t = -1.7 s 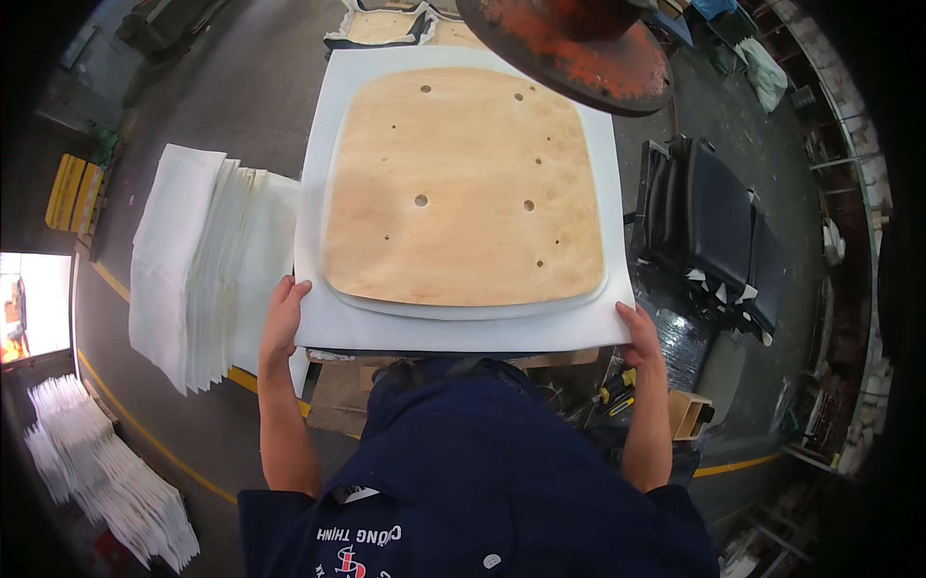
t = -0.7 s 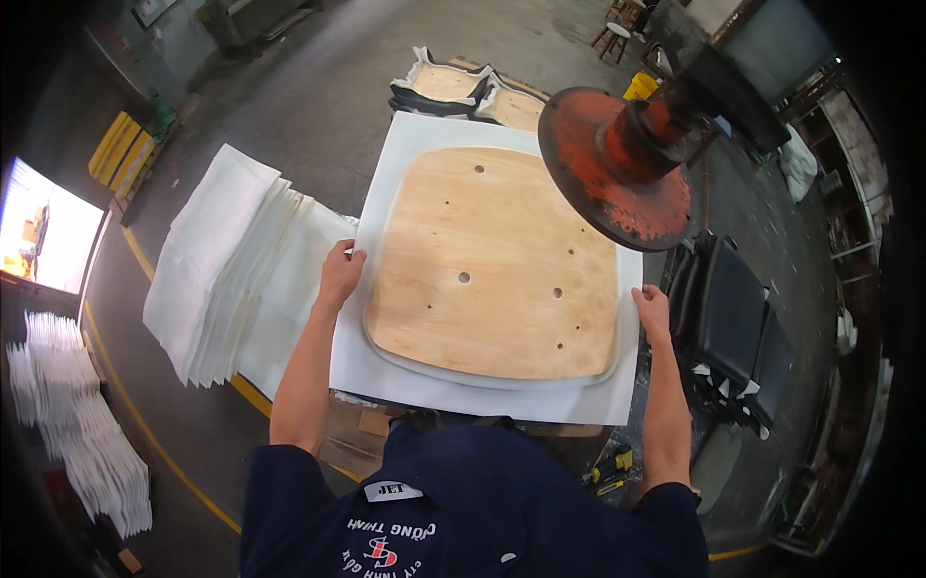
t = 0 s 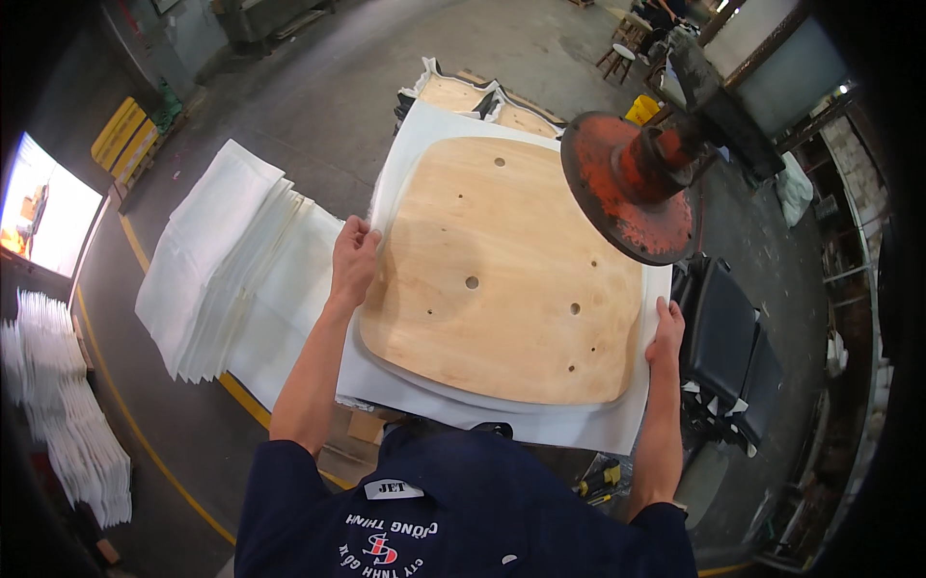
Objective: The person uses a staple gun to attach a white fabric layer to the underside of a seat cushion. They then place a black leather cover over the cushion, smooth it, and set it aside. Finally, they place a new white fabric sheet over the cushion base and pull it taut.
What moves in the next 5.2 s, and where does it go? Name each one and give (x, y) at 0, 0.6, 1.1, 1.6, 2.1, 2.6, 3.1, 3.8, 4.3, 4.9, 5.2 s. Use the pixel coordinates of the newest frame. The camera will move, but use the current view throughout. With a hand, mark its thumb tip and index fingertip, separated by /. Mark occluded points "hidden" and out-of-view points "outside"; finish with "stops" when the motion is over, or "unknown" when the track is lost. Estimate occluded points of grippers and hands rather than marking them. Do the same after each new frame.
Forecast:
wooden seat board with holes: (506, 272) (501, 282) (500, 284) (498, 285) (498, 281) (496, 286) (497, 284) (496, 284) (499, 283) (503, 287) (502, 292)
left hand: (379, 234)/(374, 241) (384, 242)/(379, 249) (386, 242)/(381, 247) (386, 241)/(381, 247) (385, 242)/(379, 248) (345, 334)/(333, 327) (357, 338)/(356, 330) (309, 332)/(295, 311) (425, 228)/(401, 202) (432, 217)/(408, 196) (436, 221)/(417, 199)
right hand: (658, 296)/(657, 307) (643, 309)/(639, 317) (637, 309)/(634, 320) (638, 309)/(635, 320) (641, 306)/(641, 321) (629, 388)/(625, 392) (615, 397)/(602, 395) (633, 407)/(645, 390) (620, 289)/(637, 279) (615, 292)/(625, 283) (612, 292)/(626, 280)

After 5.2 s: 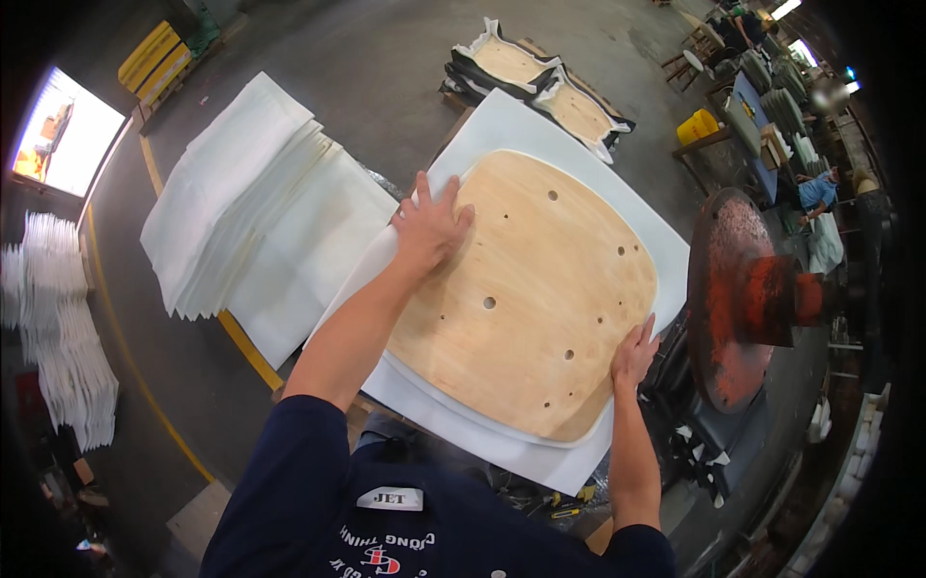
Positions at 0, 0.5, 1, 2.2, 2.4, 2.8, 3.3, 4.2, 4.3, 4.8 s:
right hand: (637, 323)/(655, 312) (637, 317)/(652, 310) (635, 320)/(650, 311) (640, 316)/(656, 306) (640, 317)/(657, 307) (631, 320)/(648, 307) (621, 320)/(639, 305) (617, 324)/(637, 307) (616, 326)/(635, 308) (620, 395)/(633, 385)

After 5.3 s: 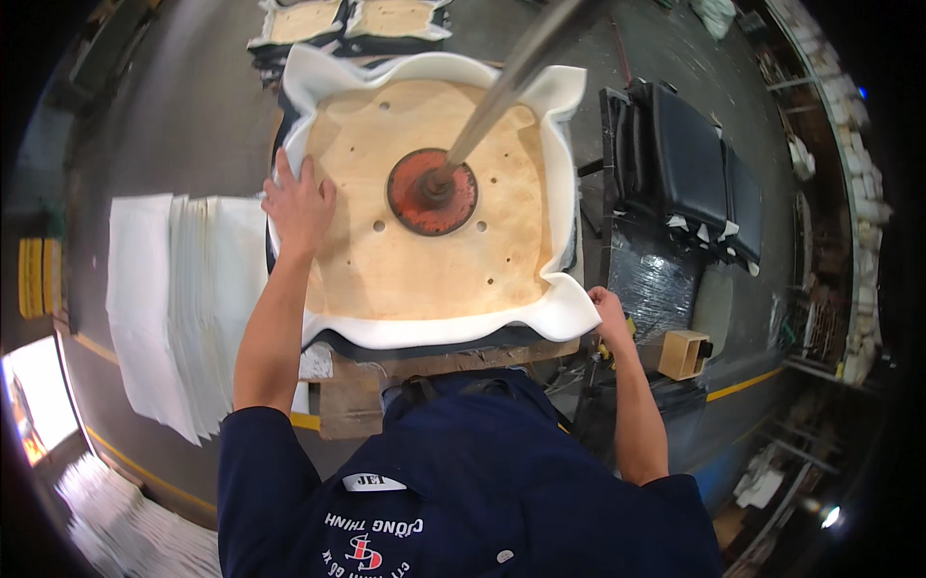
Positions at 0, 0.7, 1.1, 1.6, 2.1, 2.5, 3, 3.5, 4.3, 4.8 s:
white padding sheet: (431, 332) (449, 331) (440, 330) (439, 335) (436, 332) (438, 327) (442, 338) (484, 342) (516, 263) (555, 233)
black leather cover: (431, 351) (440, 345) (425, 342) (424, 342) (420, 346) (425, 341) (421, 348) (465, 352) (520, 270) (555, 235)
left hand: (323, 183)/(309, 160) (552, 350)/(555, 357) (526, 317)/(548, 330) (534, 326)/(535, 342) (528, 332)/(529, 355) (531, 330)/(530, 353) (541, 330)/(544, 350) (428, 387)/(447, 390) (447, 377)/(461, 385) (510, 335)/(526, 356)
right hand: (578, 299)/(582, 300) (565, 312)/(564, 321) (551, 314)/(552, 320) (551, 311)/(549, 315) (538, 286)/(552, 301) (546, 288)/(550, 304) (552, 330)/(558, 347) (587, 292)/(596, 306) (502, 377)/(498, 386) (539, 350)/(530, 356)

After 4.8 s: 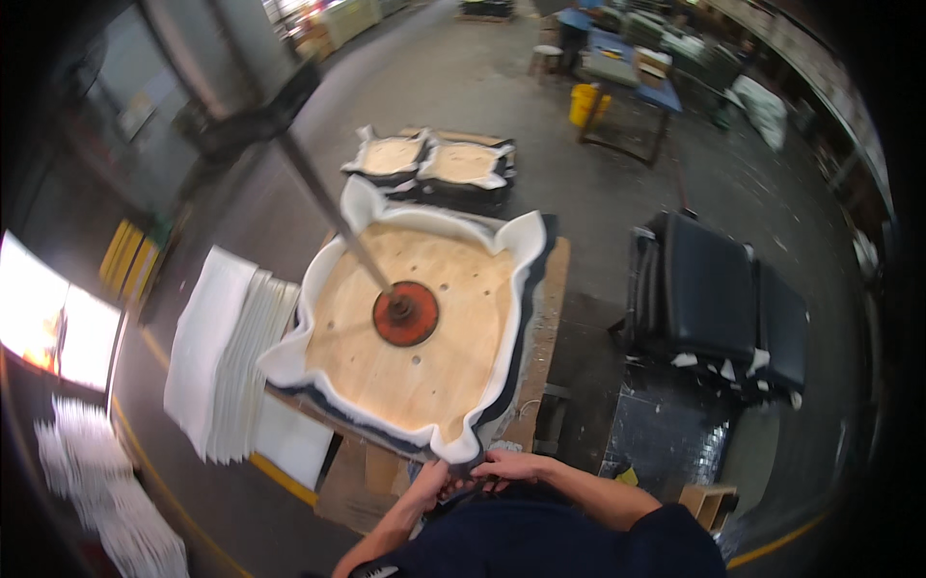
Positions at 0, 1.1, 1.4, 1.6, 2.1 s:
left hand: (452, 449)/(463, 473) (447, 462)/(454, 487) (446, 470)/(454, 479) (432, 464)/(442, 475) (455, 464)/(462, 490)
right hand: (471, 468)/(470, 476) (461, 471)/(476, 486) (459, 471)/(473, 487) (453, 450)/(467, 467) (475, 469)/(483, 478)

